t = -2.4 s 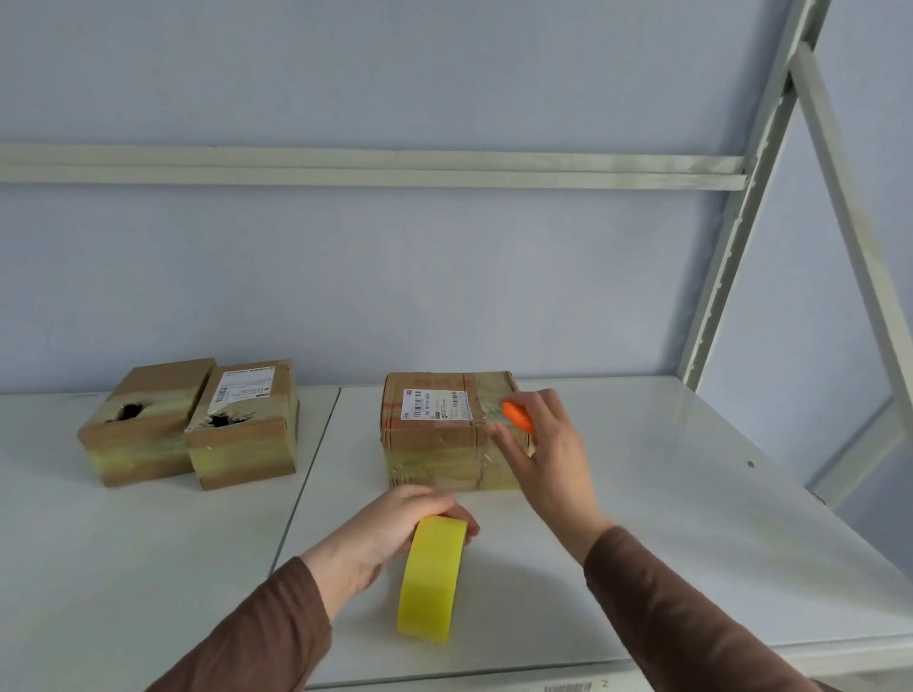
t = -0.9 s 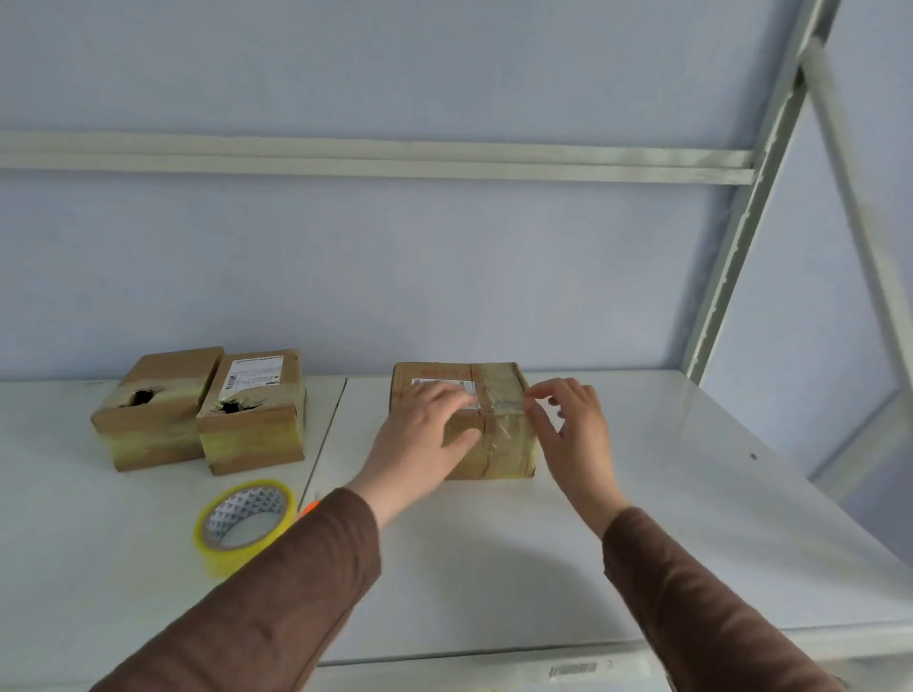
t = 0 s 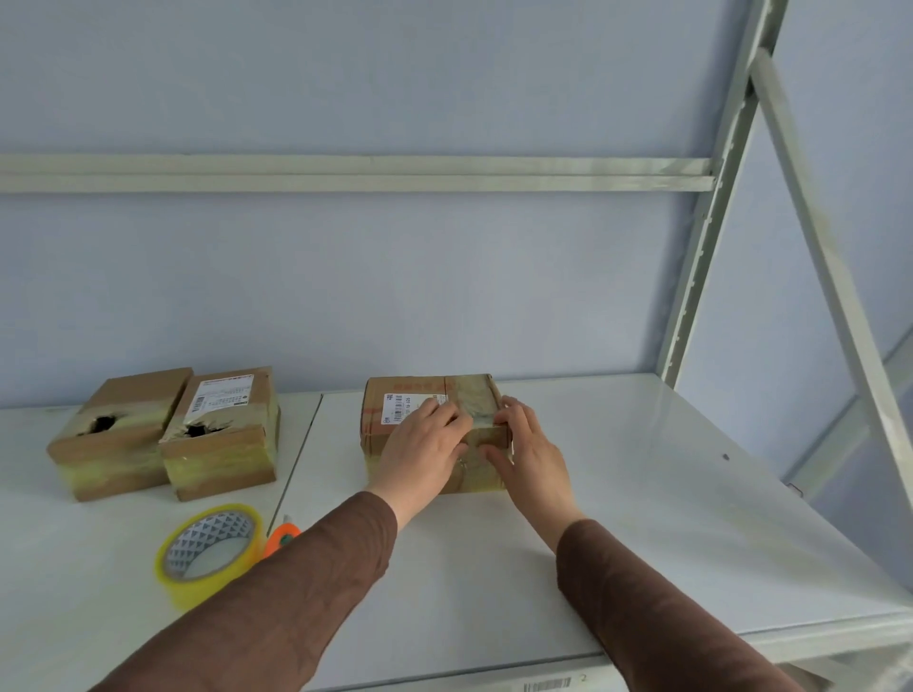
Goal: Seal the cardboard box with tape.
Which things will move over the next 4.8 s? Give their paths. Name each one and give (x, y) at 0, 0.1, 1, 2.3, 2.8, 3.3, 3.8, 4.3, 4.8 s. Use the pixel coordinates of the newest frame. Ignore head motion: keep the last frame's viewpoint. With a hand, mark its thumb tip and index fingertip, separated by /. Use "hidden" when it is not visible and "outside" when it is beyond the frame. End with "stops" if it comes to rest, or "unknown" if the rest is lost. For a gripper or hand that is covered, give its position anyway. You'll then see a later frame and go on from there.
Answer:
taped cardboard box with red print and white label: (435, 431) (436, 432) (459, 513) (455, 507) (452, 487) (457, 519) (457, 518) (467, 500) (466, 499)
left hand: (459, 445)/(460, 428) (454, 446)/(465, 417) (464, 542)/(454, 445) (431, 445)/(407, 439) (415, 433)/(408, 420) (425, 463)/(431, 428) (467, 475)/(457, 427) (376, 398)/(385, 417) (436, 435)/(408, 420)
right hand: (487, 446)/(497, 422) (485, 444)/(492, 415) (484, 532)/(481, 451) (491, 433)/(502, 429) (498, 446)/(519, 419) (502, 499)/(506, 430) (477, 529)/(478, 436) (555, 395)/(539, 419) (500, 433)/(505, 428)

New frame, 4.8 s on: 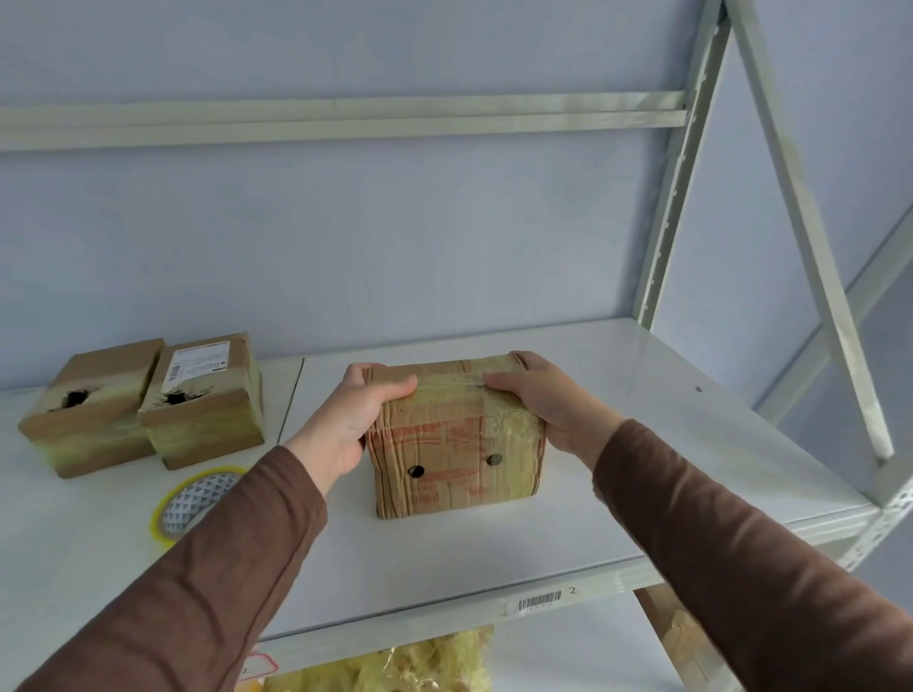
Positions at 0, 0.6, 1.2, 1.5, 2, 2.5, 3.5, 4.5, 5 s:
taped cardboard box with red print and white label: (455, 435) (422, 413) (412, 402) (412, 402) (412, 402) (412, 402) (412, 402) (431, 405) (432, 402)
yellow tape roll: (198, 508) (198, 508) (198, 508) (209, 527) (237, 543) (344, 545) (410, 513) (450, 482) (451, 494)
orange carrot-shaped cutter: (278, 507) (278, 507) (278, 507) (278, 507) (279, 483) (378, 431) (453, 495) (487, 450) (483, 461)
left hand: (422, 383)/(394, 372) (362, 368)/(356, 375) (397, 411)/(369, 373) (262, 518)/(266, 449) (305, 512)/(298, 499) (402, 459)/(404, 462) (385, 291)/(396, 317) (416, 324)/(415, 338) (444, 319)/(427, 346)
right hand: (485, 377)/(489, 372) (447, 368)/(462, 354) (469, 335)/(473, 301) (315, 471)/(320, 422) (272, 487)/(265, 472) (368, 420)/(397, 421) (415, 483)/(404, 409) (437, 466)/(431, 431) (442, 479)/(433, 441)

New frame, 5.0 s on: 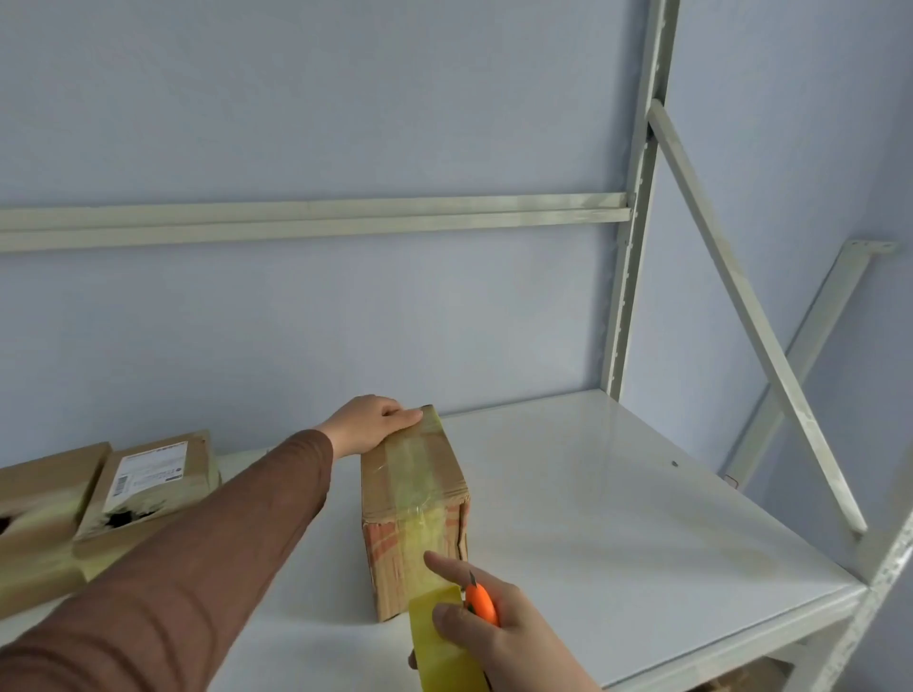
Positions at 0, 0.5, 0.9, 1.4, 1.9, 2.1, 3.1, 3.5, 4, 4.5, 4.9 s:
taped cardboard box with red print and white label: (414, 507) (414, 513) (386, 488) (373, 479) (366, 462) (372, 455) (359, 476) (369, 480) (391, 501) (395, 493) (402, 495)
yellow tape roll: (447, 641) (451, 659) (444, 527) (377, 386) (399, 448) (432, 525) (365, 441) (351, 420) (381, 440) (443, 621) (442, 621)
orange carrot-shaped cutter: (482, 604) (482, 606) (485, 455) (430, 379) (437, 413) (457, 475) (416, 432) (403, 429) (429, 431) (463, 562) (465, 569)
left hand: (421, 410)/(403, 437) (406, 556)/(431, 468) (395, 430)/(412, 403) (374, 448)/(373, 379) (363, 427)/(373, 386) (373, 437)/(384, 387) (338, 432)/(332, 373) (329, 434)/(345, 429) (367, 453)/(390, 434) (354, 457)/(381, 443) (384, 519)/(405, 454)
right hand: (431, 608)/(418, 560) (436, 607)/(426, 557) (432, 451)/(427, 422) (393, 372)/(394, 389) (397, 417)/(397, 428) (417, 486)/(424, 501) (382, 431)/(378, 404) (364, 425)/(358, 414) (387, 430)/(390, 451) (420, 560)/(453, 587) (423, 563)/(456, 594)

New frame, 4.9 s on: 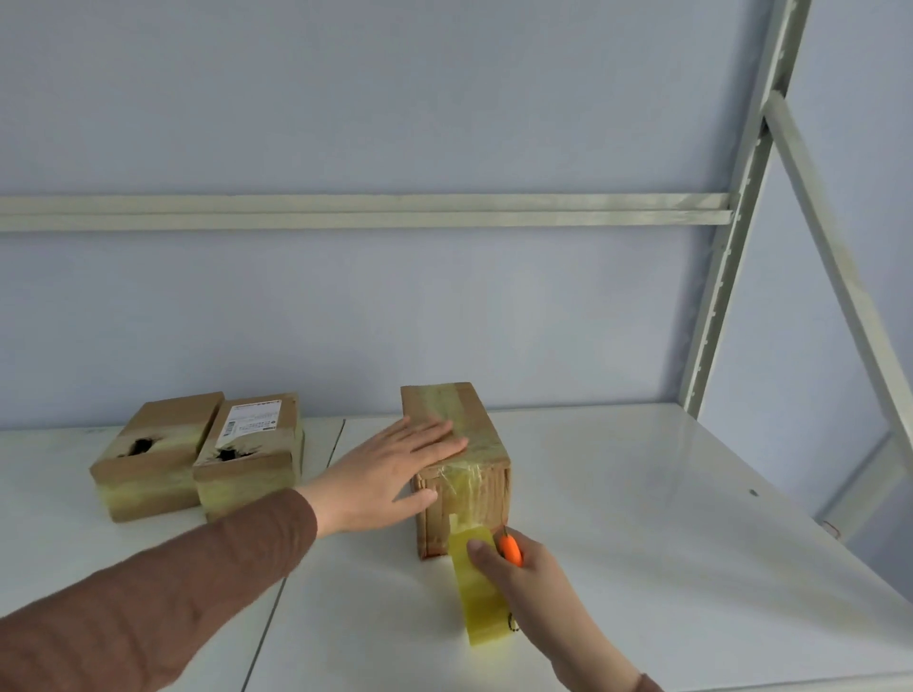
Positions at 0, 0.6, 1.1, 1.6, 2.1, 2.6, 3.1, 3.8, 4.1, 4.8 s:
taped cardboard box with red print and white label: (456, 467) (457, 462) (453, 458) (456, 442) stops
yellow tape roll: (481, 584) (477, 411) (463, 363) (483, 530) (464, 569) (458, 566) (454, 566) (441, 571) (396, 586) (230, 570)
orange carrot-shaped cutter: (509, 549) (535, 413) (511, 373) (515, 490) (495, 537) (525, 475) (499, 444) (516, 434) (495, 443) (298, 592)
left hand: (439, 490)/(464, 435) (436, 378)/(452, 372) (453, 433)/(453, 388) (450, 418)/(479, 384) (410, 452)/(390, 404) (460, 480)/(477, 494) (454, 475)/(477, 498) (456, 475)/(469, 511) (429, 481)/(438, 523) (276, 604)/(320, 561)
right hand: (470, 534)/(498, 570) (490, 412)/(477, 396) (473, 372)/(466, 381) (472, 490)/(471, 508) (457, 520)/(450, 538) (516, 477)/(536, 465) (498, 435)/(512, 439) (514, 427)/(527, 426) (486, 434)/(497, 426) (303, 581)/(313, 576)

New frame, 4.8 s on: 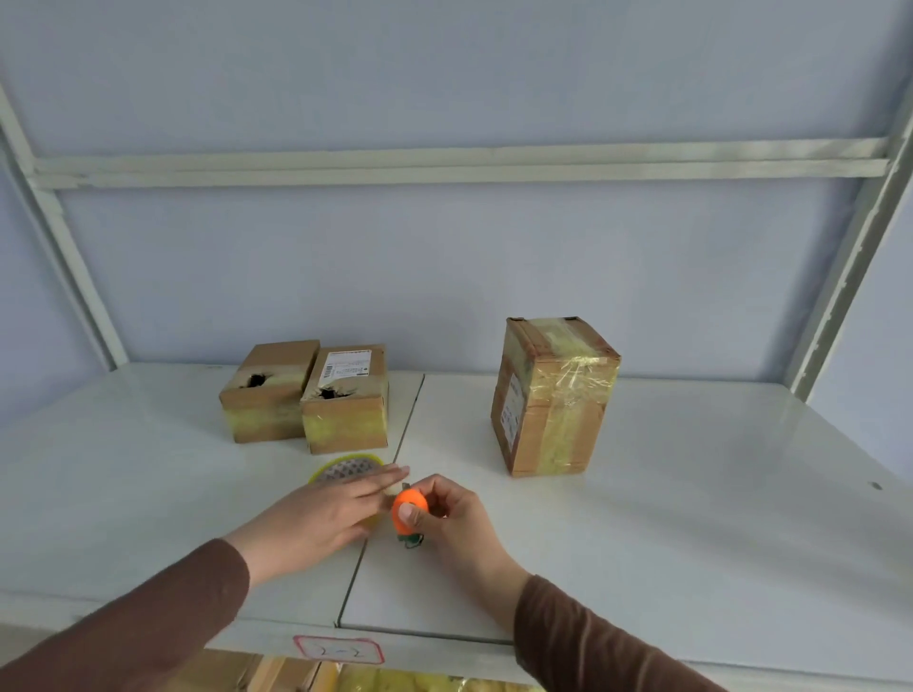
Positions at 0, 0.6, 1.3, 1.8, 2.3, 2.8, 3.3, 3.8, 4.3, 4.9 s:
taped cardboard box with red print and white label: (553, 397) (553, 397) (553, 397) (549, 400) (553, 414) (565, 397) (551, 451) (551, 452) (557, 448) (548, 477)
yellow tape roll: (349, 485) (352, 492) (375, 503) (368, 492) stops
orange carrot-shaped cutter: (409, 511) (421, 500) (434, 517) stops
left hand: (372, 527)/(410, 495) (388, 524)/(355, 521) (405, 515)/(398, 465) (552, 344)/(528, 315) (554, 403)/(537, 360) (514, 385)/(482, 342) (510, 384)/(470, 348) (544, 436)/(548, 390) (466, 364)/(498, 390) (510, 426)/(496, 421)
right hand: (398, 509)/(407, 506) (410, 500)/(417, 491) (464, 456)/(467, 449) (602, 356)/(594, 337) (564, 401)/(588, 368) (616, 384)/(648, 390) (607, 407)/(638, 400) (560, 438)/(552, 391) (653, 377)/(610, 397) (584, 438)/(576, 425)

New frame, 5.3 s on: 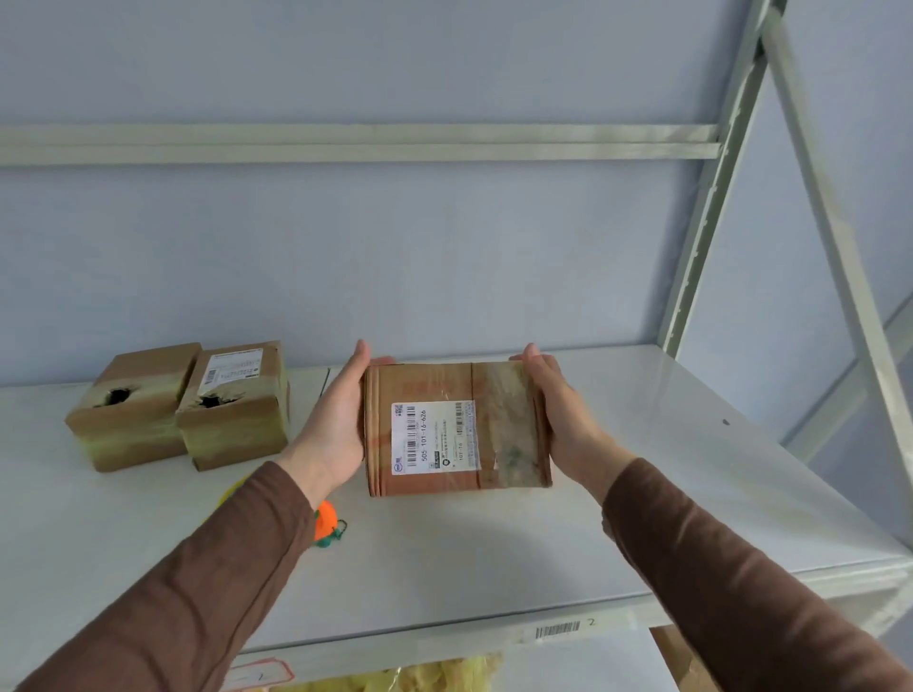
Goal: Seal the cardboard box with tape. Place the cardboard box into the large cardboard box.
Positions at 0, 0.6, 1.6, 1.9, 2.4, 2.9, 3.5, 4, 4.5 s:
taped cardboard box with red print and white label: (458, 428) (457, 446) (462, 461) (461, 462) (452, 436) (441, 422) (515, 409) outside outside
left hand: (376, 346)/(403, 368) (449, 430)/(452, 376) (440, 414)/(390, 386) (439, 412)/(403, 390) (417, 364)/(381, 344) (412, 402)/(435, 422) (443, 413)/(448, 416) (841, 653)/(804, 575) outside
right hand: (520, 348)/(507, 368) (471, 423)/(459, 381) (501, 409)/(505, 396) (497, 412)/(509, 388) (452, 473)/(456, 438) (484, 387)/(454, 382) (555, 445)/(542, 434) outside outside

